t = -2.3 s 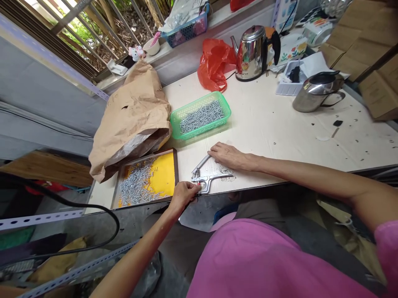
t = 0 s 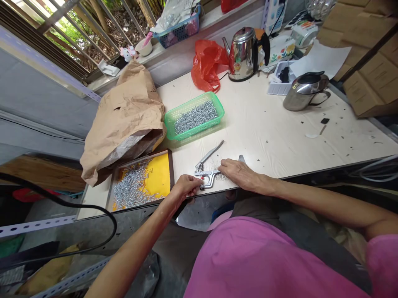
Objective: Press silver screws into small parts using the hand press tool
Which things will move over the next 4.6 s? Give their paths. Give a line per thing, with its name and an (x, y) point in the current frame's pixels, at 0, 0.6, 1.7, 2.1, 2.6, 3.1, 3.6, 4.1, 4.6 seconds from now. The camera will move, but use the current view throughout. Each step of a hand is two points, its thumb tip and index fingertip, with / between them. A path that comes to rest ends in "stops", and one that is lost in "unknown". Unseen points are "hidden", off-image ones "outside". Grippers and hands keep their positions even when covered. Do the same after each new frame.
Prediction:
silver hand press pliers: (210, 173) (209, 174) (208, 168) (197, 177) (195, 185) (192, 184) (195, 179) (199, 178) (200, 178)
small silver screw: (203, 180) (203, 183) hidden hidden hidden (176, 144) hidden hidden hidden
small silver screw: hidden hidden hidden hidden hidden hidden (178, 182) (193, 184) (194, 185)
left hand: (206, 182)/(201, 186) (208, 184)/(202, 189) (214, 170)/(210, 169) (223, 184)/(224, 173) (224, 203)/(227, 196) (147, 192)/(147, 195) (177, 183)/(178, 188) (195, 184)/(192, 191) (196, 186)/(191, 193)
right hand: (225, 172)/(224, 176) (222, 175)/(213, 156) (215, 165)/(219, 167) (214, 157)/(216, 156) (193, 189)/(197, 189) (176, 145)/(176, 147) (205, 176)/(205, 171) (216, 176)/(218, 177) (214, 178)/(216, 176)

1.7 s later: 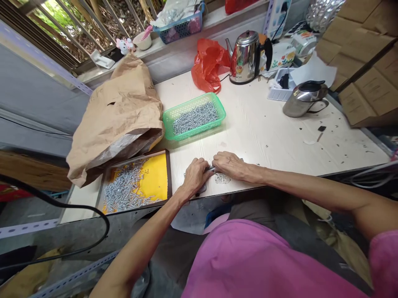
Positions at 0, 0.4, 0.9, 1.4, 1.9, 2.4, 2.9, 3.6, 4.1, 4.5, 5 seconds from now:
silver hand press pliers: (208, 171) (197, 180) (195, 189) (192, 187) (195, 183) (199, 181) (200, 181) (199, 181) (208, 175) (205, 170) (193, 179)
small silver screw: hidden hidden hidden hidden (176, 185) (192, 188) (192, 188) (192, 189) hidden hidden hidden
left hand: (213, 172)/(209, 171) (223, 187)/(223, 176) (224, 207)/(227, 200) (141, 195)/(141, 198) (175, 186)/(176, 191) (193, 187)/(190, 194) (194, 189)/(190, 196) (194, 190)/(189, 198) (212, 181)/(210, 164) (211, 170)/(207, 170) (221, 187)/(223, 178)
right hand: (215, 168)/(218, 170) (213, 160)/(215, 158) (191, 193)/(196, 193) (177, 146)/(176, 149) (205, 179)/(205, 173) (215, 179)/(217, 180) (214, 181)/(215, 179) (213, 181)/(210, 165) (218, 183)/(216, 169) (214, 167)/(216, 170) (210, 152)/(212, 153)

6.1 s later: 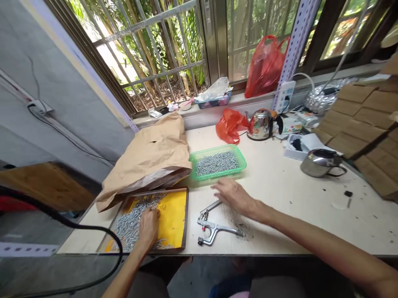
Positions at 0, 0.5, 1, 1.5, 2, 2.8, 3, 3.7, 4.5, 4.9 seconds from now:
silver hand press pliers: (214, 226) (214, 226) (214, 226) (214, 226) (216, 225) (220, 223) (220, 223) (223, 220) (217, 219) (214, 230)
small silver screw: hidden (182, 207) (165, 216) (159, 225) (201, 228) (212, 232) (212, 233) hidden hidden hidden
left hand: (154, 215)/(157, 219) (182, 211)/(182, 209) (173, 218)/(166, 211) (164, 226)/(160, 225) (204, 229)/(201, 233) (215, 233)/(210, 239) (215, 233)/(210, 240) (224, 228)/(221, 211) (235, 231)/(239, 222) (244, 252)/(250, 245)
right hand: (216, 194)/(212, 191) (193, 207)/(194, 200) (165, 218)/(166, 211) (165, 212)/(167, 218) (233, 230)/(233, 231) (235, 223)/(235, 226) (234, 231)/(228, 208) (235, 228)/(232, 209) (234, 210)/(236, 206) (211, 224)/(210, 224)

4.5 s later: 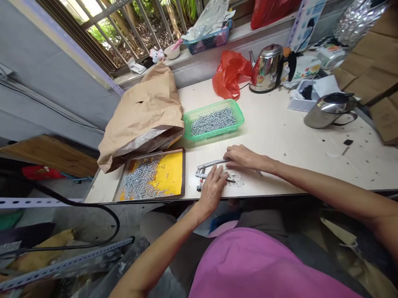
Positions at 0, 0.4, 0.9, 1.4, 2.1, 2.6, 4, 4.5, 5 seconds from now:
silver hand press pliers: (208, 173) (205, 181) (207, 179) (209, 177) (212, 176) (212, 176) (208, 180) (207, 179) (209, 182)
small silver screw: hidden hidden hidden (170, 173) (203, 182) (204, 183) hidden hidden (205, 126)
left hand: (224, 182)/(228, 174) (230, 195)/(236, 190) (165, 177)/(166, 179) (172, 176)/(174, 178) (206, 182)/(203, 185) (205, 182)/(203, 185) (229, 191)/(234, 184) (189, 192)/(193, 188) (162, 184)/(165, 185)
right hand: (225, 165)/(227, 162) (203, 177)/(202, 178) (192, 139)/(192, 141) (222, 182)/(223, 182) (226, 178)/(225, 181) (227, 180)/(220, 159) (228, 161)/(230, 163) (197, 188)/(202, 188) (206, 133)/(207, 133)

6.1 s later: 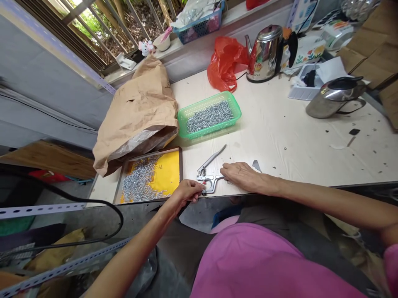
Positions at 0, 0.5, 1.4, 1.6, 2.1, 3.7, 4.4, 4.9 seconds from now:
silver hand press pliers: (212, 177) (212, 177) (202, 185) (203, 186) (205, 188) (206, 185) (210, 189) (210, 186)
left hand: (210, 187)/(203, 192) (209, 188)/(203, 194) (229, 184)/(230, 180) unknown
right hand: (227, 177)/(226, 178) (226, 179)/(219, 159) unknown

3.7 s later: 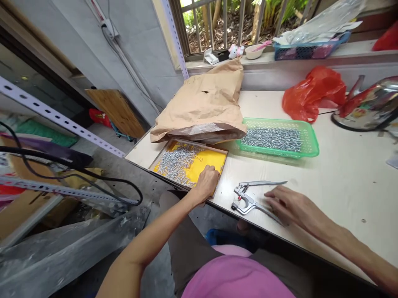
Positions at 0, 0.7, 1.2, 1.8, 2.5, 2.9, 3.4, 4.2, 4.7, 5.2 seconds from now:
silver hand press pliers: (250, 200) (250, 207) (251, 204) (252, 200) (257, 196) (257, 197) (256, 198) (256, 198) (259, 197) (273, 197)
small silver screw: hidden hidden (252, 238) (237, 198) (246, 200) (247, 201) (247, 203) (247, 204) hidden hidden
left hand: (216, 176)/(216, 180) (218, 180)/(219, 183) (250, 238)/(252, 236) (237, 196)/(237, 198) (252, 201)/(246, 203) (252, 206)/(246, 207) (254, 208)/(246, 208) (254, 208)/(248, 208) (254, 202)/(253, 198) (270, 205)/(272, 193)
right hand: (268, 199)/(264, 200) (264, 216)/(260, 212) unknown

